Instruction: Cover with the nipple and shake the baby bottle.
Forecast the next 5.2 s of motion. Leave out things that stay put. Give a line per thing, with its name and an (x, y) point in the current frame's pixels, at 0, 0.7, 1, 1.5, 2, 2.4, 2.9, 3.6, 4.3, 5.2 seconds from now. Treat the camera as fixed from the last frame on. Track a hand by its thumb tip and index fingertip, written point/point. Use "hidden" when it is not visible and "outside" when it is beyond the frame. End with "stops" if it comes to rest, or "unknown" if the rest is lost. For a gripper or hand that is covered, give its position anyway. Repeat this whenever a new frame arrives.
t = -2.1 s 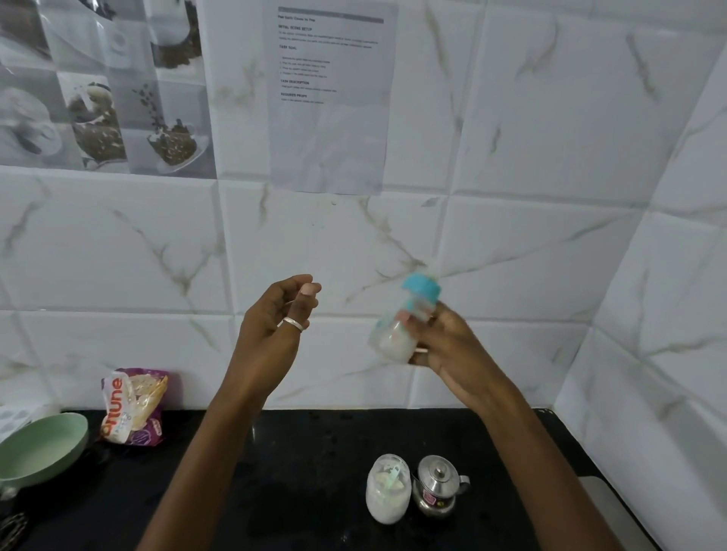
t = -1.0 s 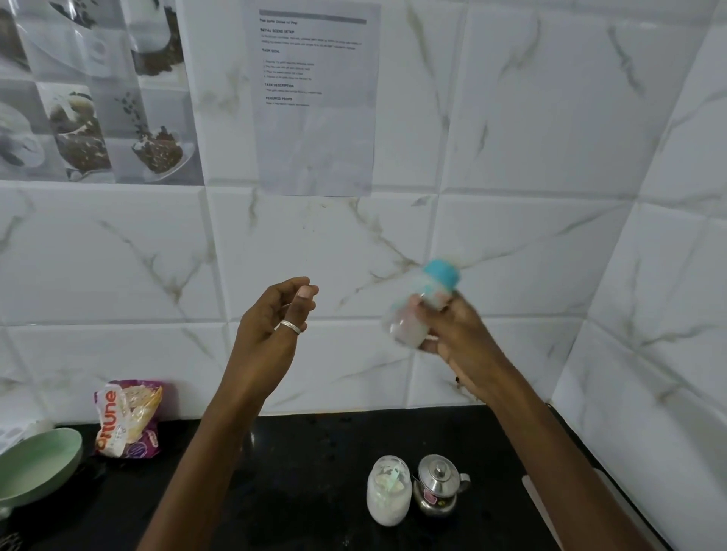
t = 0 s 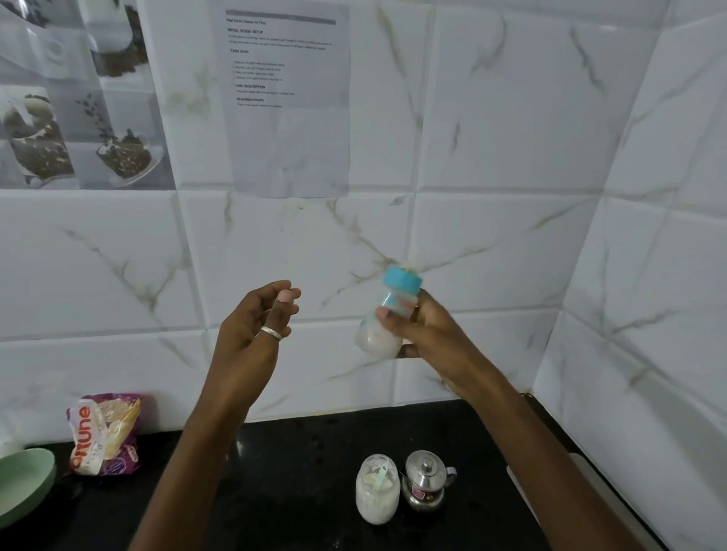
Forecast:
baby bottle with blue collar: (391, 312) (435, 279) (431, 283) (396, 305) (407, 298) (409, 297) (402, 306) (411, 294) (427, 276) (398, 302)
left hand: (281, 293)/(293, 283) (281, 286)/(291, 277) (285, 285)/(294, 274) (285, 284)/(294, 273) (288, 283)/(296, 273) (288, 283)/(298, 272) (291, 286)/(301, 274) (294, 286)/(304, 276) (296, 284)/(304, 276) (290, 281)/(297, 274)
right hand: (381, 309)/(383, 293) (424, 272)/(419, 268) (417, 279)/(414, 272) (393, 300)/(390, 285) (394, 293)/(395, 281) (401, 292)/(400, 279) (395, 299)/(395, 287) (403, 288)/(402, 276) (415, 275)/(415, 263) (387, 299)/(386, 287)

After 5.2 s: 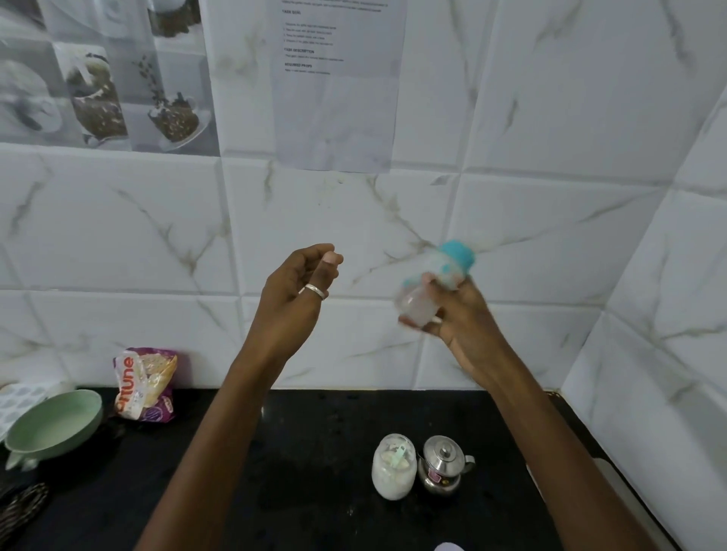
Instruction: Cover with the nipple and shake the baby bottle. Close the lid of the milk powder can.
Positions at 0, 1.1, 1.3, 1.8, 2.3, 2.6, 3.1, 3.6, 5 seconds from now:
baby bottle with blue collar: (436, 284) (424, 295) (424, 294) (382, 330) (371, 348) (369, 356) (364, 359) (342, 383) (318, 466)
left hand: (330, 252)/(336, 247) (328, 261)/(335, 255) (326, 261)/(334, 255) (333, 269)/(341, 260) (365, 300)/(389, 293) (375, 308)/(383, 302) (370, 313)/(382, 303) (346, 361)/(353, 339) (323, 477)/(308, 432)
right hand: (426, 279)/(424, 269) (414, 287)/(411, 282) (416, 285)/(413, 279) (373, 331)/(373, 310) (364, 350)/(351, 330) (364, 351)/(344, 342) (357, 350)/(343, 340) (335, 391)/(330, 368) (315, 489)/(325, 446)

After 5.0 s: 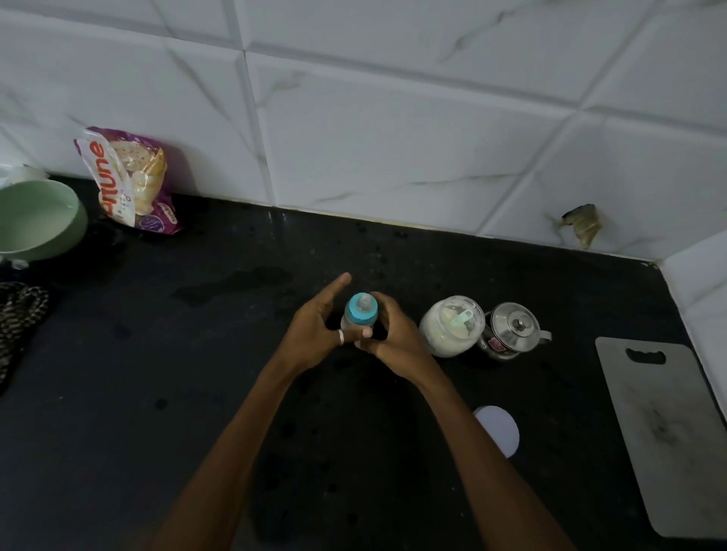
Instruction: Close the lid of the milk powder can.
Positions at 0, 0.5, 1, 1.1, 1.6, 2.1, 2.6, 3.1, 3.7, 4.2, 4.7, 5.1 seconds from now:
clear jar of milk powder: (452, 326) (452, 326) (452, 326) (452, 326) (452, 326) (452, 326) (453, 327) (473, 293) (539, 292) (533, 290) (527, 292) (536, 289)
round lavender jar lid: (496, 432) (496, 432) (502, 441) (498, 440) (502, 422) (555, 330) (529, 329) (593, 283) (680, 272) (640, 282) (659, 293) (653, 290)
left hand: (368, 335)/(348, 278) (412, 415)/(385, 365) (488, 477)/(467, 403) (484, 479)/(463, 405) (484, 462)/(456, 393) (474, 366)/(424, 296) (474, 369)/(438, 301) (495, 336)/(464, 267) (555, 350)/(564, 221) (552, 359)/(546, 241) (546, 365)/(530, 267) (575, 366)/(547, 237)
right hand: (355, 342)/(368, 295) (443, 388)/(453, 350) (491, 456)/(506, 398) (485, 459)/(498, 397) (491, 443)/(496, 384) (525, 349)/(554, 280) (505, 347)/(532, 288) (556, 313)/(580, 220) (671, 323)/(576, 222) (601, 333)/(549, 210) (595, 338)/(574, 172) (597, 330)/(552, 210)

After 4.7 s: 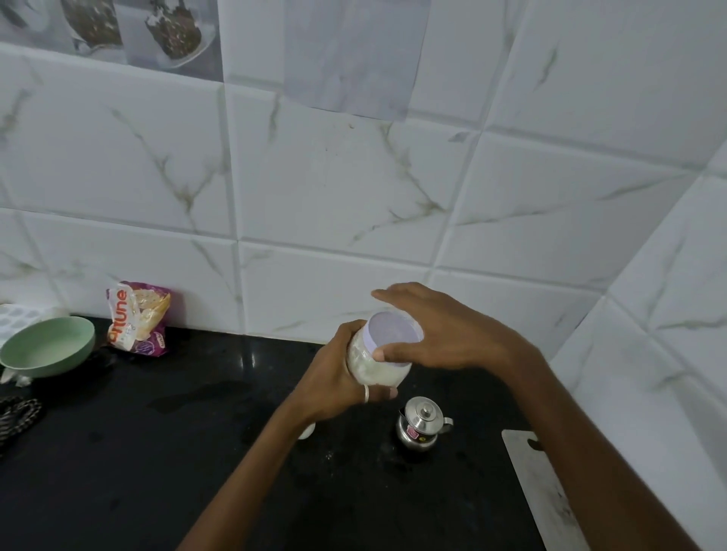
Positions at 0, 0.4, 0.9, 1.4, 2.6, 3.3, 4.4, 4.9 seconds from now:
clear jar of milk powder: (379, 356) (377, 350) (372, 358) (370, 327) (397, 330) (403, 332) (383, 376) (362, 411)
round lavender jar lid: (393, 332) (392, 331) (384, 332) (386, 300) (407, 282) (411, 283) (390, 357) (365, 398)
left hand: (390, 395)/(380, 342) (395, 387)/(380, 324) (377, 392)/(379, 328) (391, 355)/(379, 303) (404, 339)/(404, 291) (412, 344)/(410, 295) (380, 403)/(385, 355) (361, 431)/(359, 390)
right hand: (375, 354)/(370, 291) (381, 353)/(362, 306) (375, 367)/(357, 302) (358, 306)/(393, 268) (402, 308)/(402, 251) (391, 311)/(405, 252) (369, 386)/(396, 339) (347, 418)/(371, 382)

